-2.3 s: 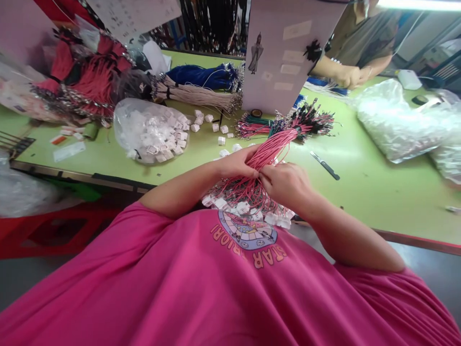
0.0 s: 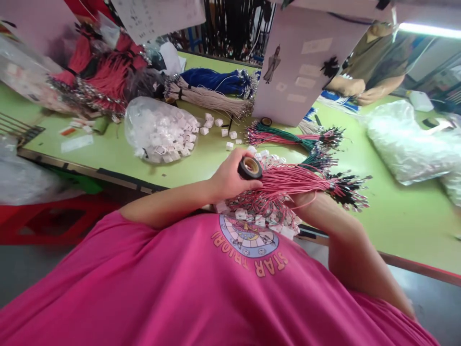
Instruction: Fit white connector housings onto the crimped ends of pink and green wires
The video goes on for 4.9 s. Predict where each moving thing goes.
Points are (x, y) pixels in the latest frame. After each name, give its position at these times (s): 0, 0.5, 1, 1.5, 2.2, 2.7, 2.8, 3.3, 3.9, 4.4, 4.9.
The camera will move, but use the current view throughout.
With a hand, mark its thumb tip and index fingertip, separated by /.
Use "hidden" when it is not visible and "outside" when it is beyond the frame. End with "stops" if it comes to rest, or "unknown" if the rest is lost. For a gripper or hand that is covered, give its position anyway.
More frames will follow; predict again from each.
large wire bundle with white connectors: (267, 190) (276, 189) (274, 186) (277, 187) (277, 187) (277, 187) (277, 187) (277, 187) (282, 187) (277, 178) hidden
black tape roll: (250, 167) (270, 150) (269, 155) (275, 153) (277, 149) (334, 132) (336, 136) (322, 194) (322, 200) (321, 179) (261, 182)
left hand: (261, 183)/(250, 158) (282, 166)/(278, 133) (268, 163)/(286, 148) (267, 150)/(286, 151) (282, 147)/(283, 138) (314, 127)/(311, 149) (321, 143)/(313, 160) (297, 188)/(300, 184) (300, 197)/(303, 149) (284, 173)/(287, 164) unknown

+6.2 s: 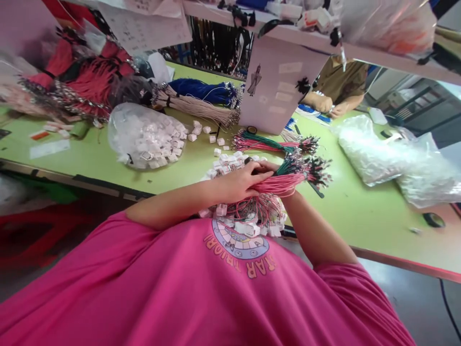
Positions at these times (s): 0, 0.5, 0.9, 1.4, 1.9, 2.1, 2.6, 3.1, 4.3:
black tape roll: (258, 170) (249, 165) (254, 173) (264, 201) (254, 168) (254, 167) (251, 178) (260, 198) (290, 230)
left hand: (257, 195)/(274, 175) (255, 178)/(255, 158) (259, 188)/(264, 155) (261, 194)/(261, 156) (258, 202)/(268, 165) (254, 188)/(252, 154) (258, 188)/(255, 163) (264, 194)/(270, 164) (262, 189)/(262, 181)
right hand: (262, 173)/(254, 165) (263, 174)/(257, 157) (278, 206)/(272, 201) (282, 202)/(278, 194) (263, 175)/(255, 172) (269, 174)/(260, 172) (270, 193)/(265, 187) (270, 206)/(267, 197) (287, 183)/(283, 185)

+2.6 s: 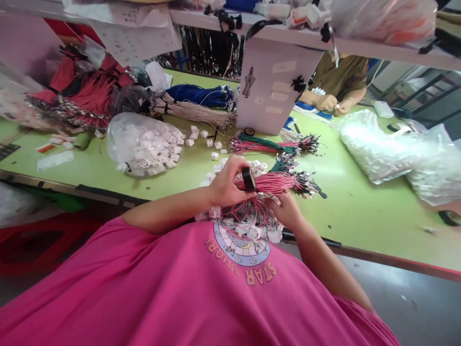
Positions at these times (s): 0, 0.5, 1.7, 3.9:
large wire bundle with white connectors: (258, 192) (250, 193) (256, 189) (405, 186)
black tape roll: (248, 180) (258, 199) (291, 231) (348, 174)
green wire bundle: (267, 142) (267, 142) (267, 142) (269, 159)
pink wire bundle: (267, 148) (267, 148) (267, 148) (274, 158)
left hand: (254, 191)/(249, 165) (261, 196)/(266, 165) (259, 191)/(259, 183) (250, 160)/(252, 158)
right hand: (266, 195)/(261, 189) (266, 209)/(263, 200) (285, 184)/(281, 186) (373, 179)/(386, 168)

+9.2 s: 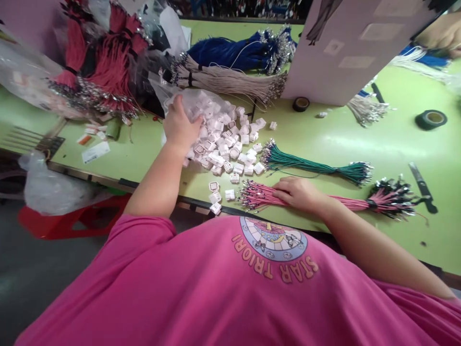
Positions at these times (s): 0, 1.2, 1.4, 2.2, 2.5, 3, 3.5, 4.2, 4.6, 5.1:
green wire bundle: (317, 166) (322, 174) (324, 175) (328, 182) stops
white connector housing: hidden hidden (267, 154) (276, 169) (278, 173) (278, 174) (273, 165) (276, 168) stops
left hand: (201, 117)/(180, 96) (259, 178)/(261, 172) (265, 163)/(271, 153) (281, 173)/(278, 167) (281, 178)/(279, 168) (285, 183)/(277, 172) (277, 171)/(276, 162) (281, 172)/(279, 165) (284, 172)/(280, 166) (280, 179)/(276, 167)
right hand: (273, 192)/(274, 195) (289, 165)/(284, 166) (292, 165)/(286, 166) (287, 176)/(281, 179) (290, 176)/(284, 180) (285, 176)/(281, 180) (284, 179)/(281, 180) (280, 189)/(274, 192) (290, 175)/(284, 180) (284, 178)/(280, 182)

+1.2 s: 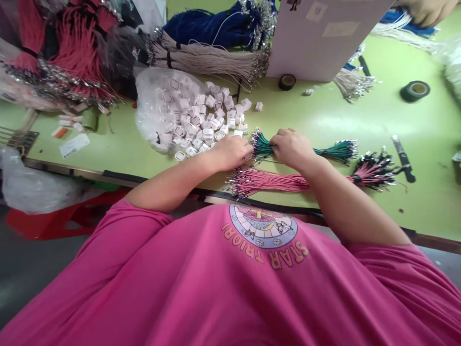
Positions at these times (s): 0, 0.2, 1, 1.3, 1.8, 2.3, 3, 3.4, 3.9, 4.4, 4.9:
white connector housing: hidden (250, 133) (260, 148) (263, 152) (263, 153) (258, 144) (261, 147) (262, 147) (262, 151) (263, 150) (306, 106)
left hand: (246, 160)/(249, 154) (249, 142)/(255, 132) (265, 151)/(263, 146) (265, 156)/(265, 148) (269, 161)/(263, 152) (262, 151)/(261, 142) (266, 151)/(265, 144) (268, 150)/(265, 145) (266, 158)/(262, 148) (268, 158)/(262, 148) (268, 169)/(269, 161)
right hand: (275, 145)/(272, 147) (278, 144)/(273, 146) (272, 155)/(268, 159) (275, 155)/(270, 160) (271, 156)/(268, 160) (270, 158)/(268, 160) (265, 168)/(260, 171) (275, 154)/(271, 160) (270, 158)/(267, 163) (273, 155)/(267, 160) (307, 121)/(300, 121)

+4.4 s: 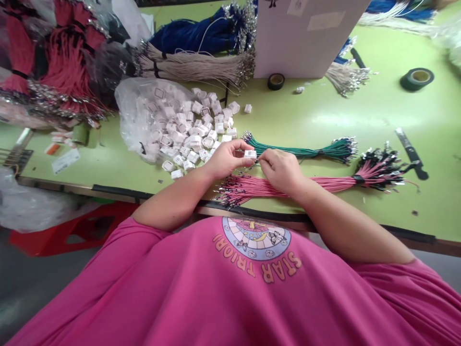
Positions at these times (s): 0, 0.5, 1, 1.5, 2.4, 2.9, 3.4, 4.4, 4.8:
white connector housing: (250, 155) (293, 104) (272, 127) stops
white connector housing: hidden hidden hidden (227, 146) (238, 171) (238, 168) (237, 164) (243, 161) (244, 159)
left hand: (256, 163)/(251, 152) (258, 175)/(259, 165) (247, 171)/(249, 163) (228, 151)/(231, 146) (241, 176)/(242, 173) (247, 195)/(253, 190) (238, 175)/(246, 168) (253, 171)/(249, 159) (253, 170)/(247, 158)
right hand: (262, 159)/(257, 165) (296, 121)/(290, 121) (264, 149)/(263, 154) (258, 170)/(257, 173) (255, 166)/(255, 170) (255, 163)/(257, 167) (254, 163)/(251, 167) (258, 168)/(255, 172) (255, 166)/(252, 172)

